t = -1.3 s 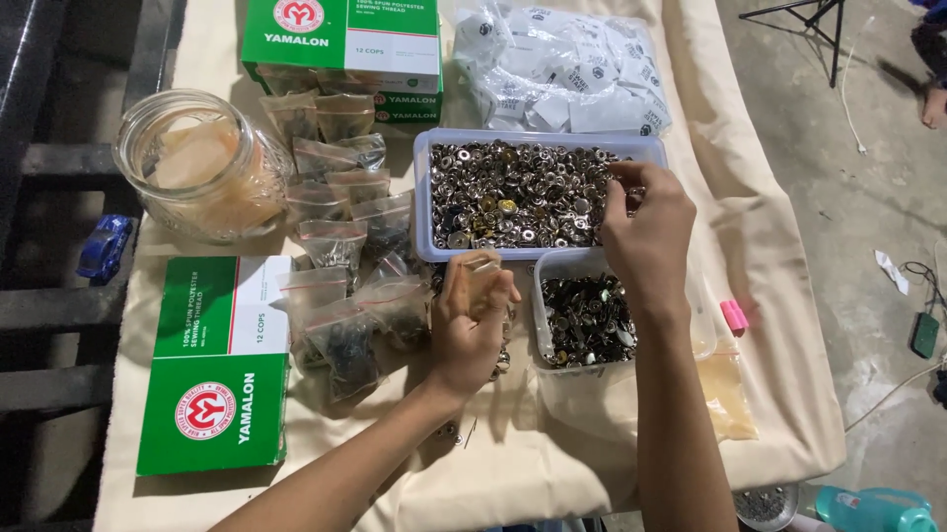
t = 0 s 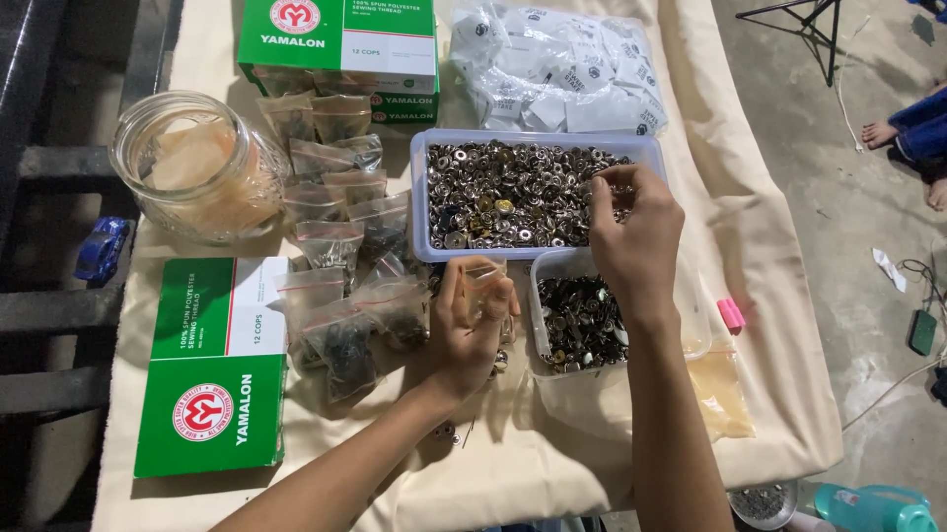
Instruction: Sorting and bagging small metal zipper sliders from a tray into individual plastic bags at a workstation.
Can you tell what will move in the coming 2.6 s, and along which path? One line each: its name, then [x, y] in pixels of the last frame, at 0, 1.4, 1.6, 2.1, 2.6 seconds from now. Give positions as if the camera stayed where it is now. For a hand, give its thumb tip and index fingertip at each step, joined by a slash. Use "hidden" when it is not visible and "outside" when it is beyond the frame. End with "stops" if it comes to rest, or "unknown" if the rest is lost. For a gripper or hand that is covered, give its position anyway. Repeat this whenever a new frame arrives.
small clear zip bag: [479, 290] [489, 302] [536, 320] [498, 293] [482, 295]
small metal fastener piece: hidden hidden [576, 183] [532, 241] hidden
left hand: [507, 286]/[504, 278] [515, 291]/[520, 277] [555, 319]/[556, 294] [533, 302]/[515, 274] [509, 293]/[512, 275]
right hand: [602, 177]/[598, 175] [548, 223]/[531, 226] [591, 187]/[582, 184] [534, 244]/[535, 233] [573, 197]/[566, 200]

